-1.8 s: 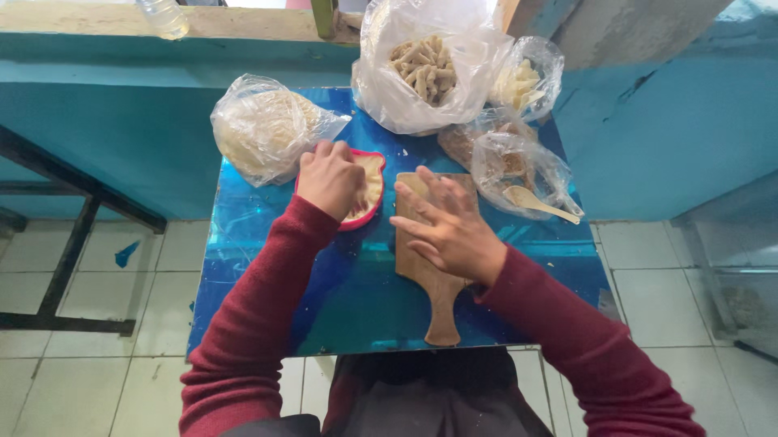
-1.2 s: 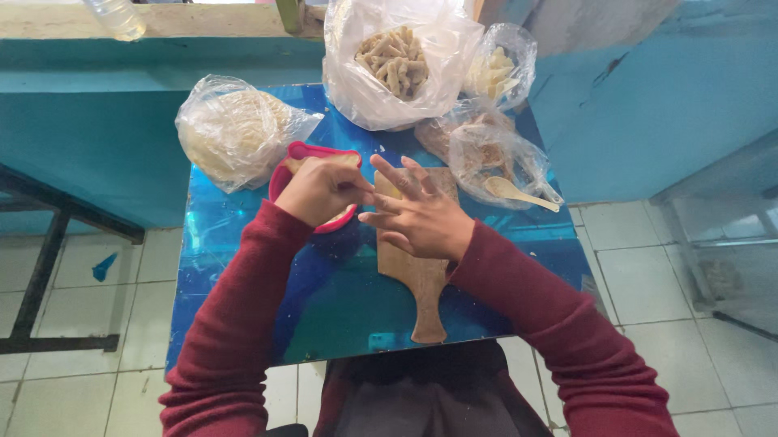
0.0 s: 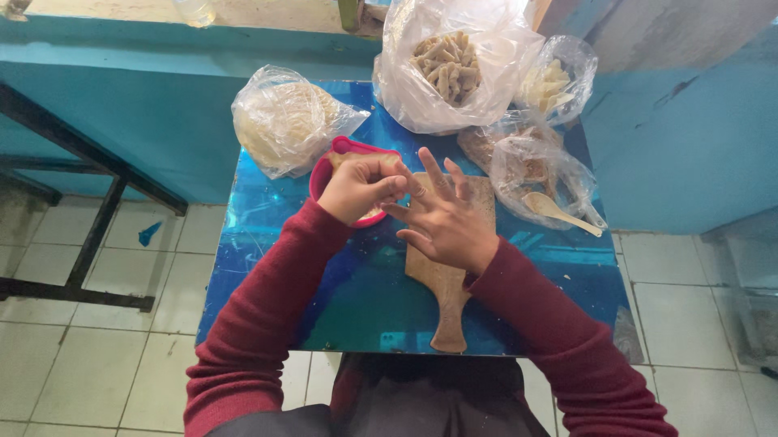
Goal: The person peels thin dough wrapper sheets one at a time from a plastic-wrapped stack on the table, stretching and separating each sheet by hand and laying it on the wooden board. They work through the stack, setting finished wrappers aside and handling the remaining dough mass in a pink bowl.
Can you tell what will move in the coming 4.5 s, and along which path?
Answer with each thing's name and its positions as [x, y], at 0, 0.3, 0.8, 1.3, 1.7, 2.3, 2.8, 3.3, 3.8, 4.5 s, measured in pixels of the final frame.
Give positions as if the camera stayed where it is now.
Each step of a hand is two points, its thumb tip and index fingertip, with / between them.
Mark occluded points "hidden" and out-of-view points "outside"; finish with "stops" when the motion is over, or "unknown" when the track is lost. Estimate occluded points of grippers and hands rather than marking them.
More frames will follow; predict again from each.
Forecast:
left hand: [403, 179]/[406, 185] [401, 172]/[408, 173] [402, 195]/[402, 190] [355, 202]/[353, 200] [353, 215]/[357, 210] [395, 250]/[394, 248] [385, 266]/[384, 259] [373, 260]/[374, 257] [386, 272]/[383, 257] [376, 274]/[372, 265]
right hand: [400, 234]/[383, 208] [392, 236]/[377, 209] [393, 244]/[384, 220] [384, 259]/[373, 229] [397, 260]/[385, 223] [399, 281]/[389, 235] [390, 290]/[380, 249] [396, 294]/[390, 250] [401, 287]/[385, 258] [393, 288]/[374, 259]

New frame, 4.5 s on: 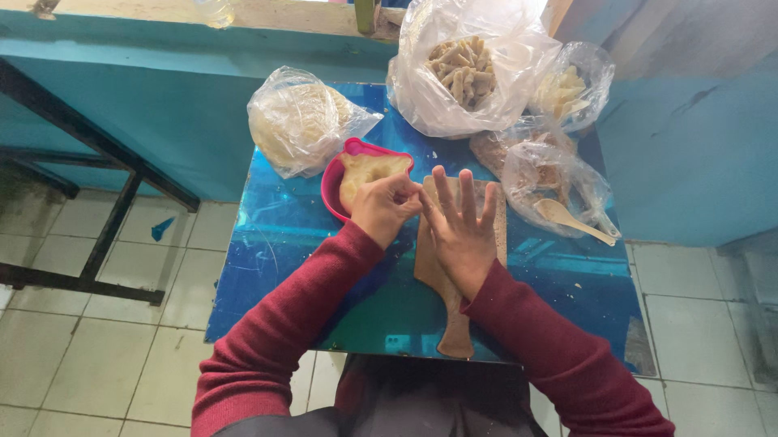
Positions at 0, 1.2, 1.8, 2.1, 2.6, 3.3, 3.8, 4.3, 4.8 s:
clear plastic bag of round wrappers: [303, 123] [303, 123] [303, 123] [303, 123] [303, 123] [322, 102] [340, 91] [346, 83] [346, 76]
left hand: [421, 199]/[416, 191] [415, 187]/[415, 174] [421, 199]/[426, 195] [412, 198]/[409, 193] [378, 155]/[369, 156] [259, 145]/[217, 120] [324, 96]/[309, 102] [308, 69]/[314, 61] [338, 90]/[341, 71]
right hand: [434, 218]/[418, 184] [416, 218]/[456, 149] [436, 220]/[462, 151] [430, 214]/[452, 151] [449, 189]/[458, 152] [459, 180]/[461, 148] [465, 174]/[466, 143] stops

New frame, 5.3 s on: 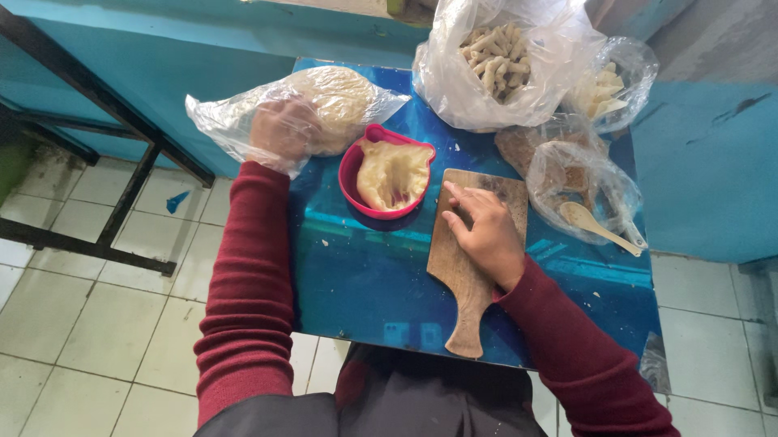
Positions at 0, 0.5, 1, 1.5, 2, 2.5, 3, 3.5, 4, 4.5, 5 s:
clear plastic bag of round wrappers: [309, 113] [310, 114] [307, 105] [306, 97] [298, 88] [300, 85] [294, 80] [290, 66] [288, 75] [292, 76] [276, 68]
small stack of round dough wrappers: hidden hidden hidden hidden hidden hidden hidden [309, 46] [309, 64] [313, 62] [294, 51]
left hand: [325, 116]/[325, 99] [334, 127]/[334, 96] [329, 115]/[324, 98] [326, 101]/[321, 84] [299, 99]/[299, 83] [298, 72]/[294, 68] [299, 67]/[291, 56] outside [295, 41]/[293, 16] [292, 28]/[296, 6] [284, 23]/[279, 6]
right hand: [445, 217]/[446, 183] [447, 217]/[447, 183] [443, 211]/[443, 176] [444, 206]/[444, 171] [441, 196]/[441, 162] stops

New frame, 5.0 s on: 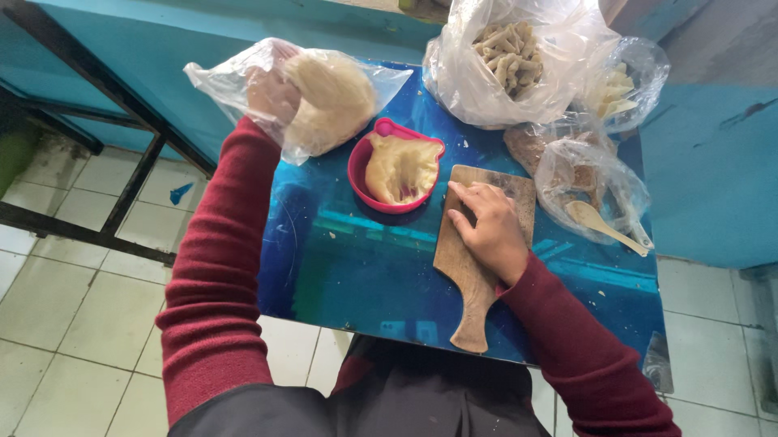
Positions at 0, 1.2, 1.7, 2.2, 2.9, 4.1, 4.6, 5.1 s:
clear plastic bag of round wrappers: [306, 98] [259, 138] [274, 119] [277, 106] [264, 124] stops
small stack of round dough wrappers: [322, 81] [426, 229] [472, 190] [465, 189] [477, 199] [391, 242] [411, 235] [415, 235]
left hand: [315, 57]/[310, 41] [395, 233]/[392, 183] [293, 166]/[261, 109] [229, 111]/[229, 79] [278, 169]/[266, 130] [334, 215]/[417, 218] [414, 285]/[434, 248] [413, 286]/[430, 249]
right hand: [450, 216]/[451, 184] [432, 248]/[433, 206] [483, 206]/[478, 188] [474, 205]/[471, 186] [491, 246]/[479, 219] [394, 293]/[391, 274] [429, 276]/[426, 268] [417, 280]/[414, 271]

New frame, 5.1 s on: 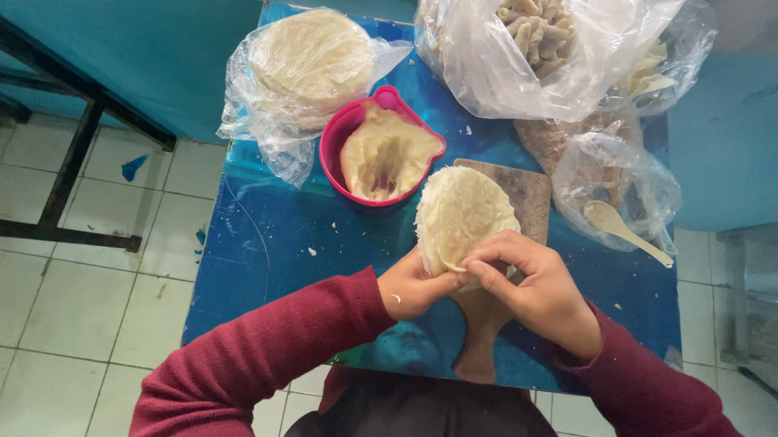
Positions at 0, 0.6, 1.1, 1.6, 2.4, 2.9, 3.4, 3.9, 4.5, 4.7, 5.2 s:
small stack of round dough wrappers: [464, 221] [467, 223] [464, 226] [466, 268] [458, 294] [439, 302] [316, 354] [295, 346] [303, 362] [306, 360] [317, 359]
thin dough wrapper sheet: hidden [468, 254] [464, 248] [468, 259] [456, 274] [505, 283] [551, 268] [458, 315] [447, 288] [438, 286] [451, 305]
left hand: [463, 278]/[477, 234] [461, 278]/[476, 238] [458, 265]/[472, 241] [453, 295]/[468, 256] [438, 301]/[454, 259] [414, 303]/[436, 275] [281, 356]/[321, 304] [250, 355]/[289, 301] [259, 372]/[298, 315] [260, 375]/[301, 313] [274, 374]/[309, 316]
right hand: [474, 276]/[469, 264] [488, 260]/[483, 255] [477, 272]/[478, 250] [481, 256]/[487, 246] [455, 261]/[468, 247] [532, 224]/[527, 228] [573, 223]/[564, 229] [488, 261]/[488, 237] [462, 251]/[473, 221] [448, 317]/[457, 298] [495, 282]/[499, 269]

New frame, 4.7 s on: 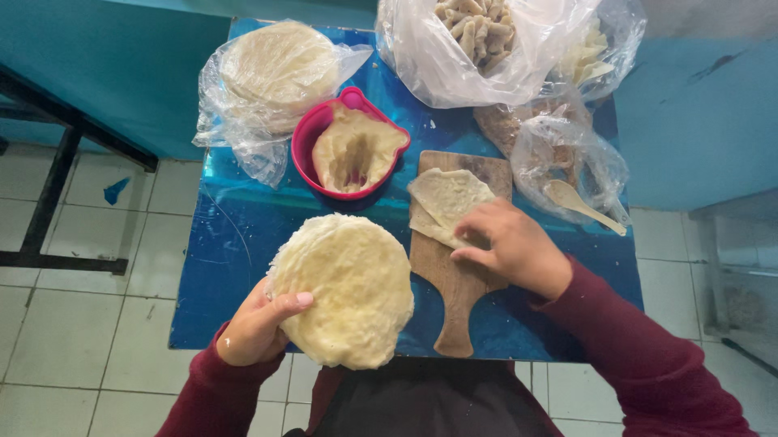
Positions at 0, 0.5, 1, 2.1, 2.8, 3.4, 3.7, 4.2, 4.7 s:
small stack of round dough wrappers: [342, 290] [350, 289] [374, 220] [420, 190] [425, 189] [430, 201] [434, 208] [445, 245] [444, 263]
thin dough wrapper sheet: [450, 206] [461, 230] [475, 227] [451, 185] stops
thin dough wrapper sheet: hidden hidden hidden hidden [427, 209] [440, 217] [435, 210] [468, 228] [479, 255]
left hand: [306, 297]/[331, 256] [318, 297]/[339, 258] [322, 223]/[357, 190] [382, 192]/[430, 186] [427, 237]/[437, 205] [425, 244]/[434, 205] [425, 250]/[437, 211] [422, 269]/[444, 232] [439, 265]/[451, 245]
right hand: [457, 252]/[463, 235] [494, 219]/[497, 210] [494, 208]/[515, 188] [419, 245]/[424, 227] [441, 234]/[436, 228] [459, 199]/[456, 202] [434, 215]/[446, 197] [466, 203]/[475, 204] [457, 247]/[463, 246]

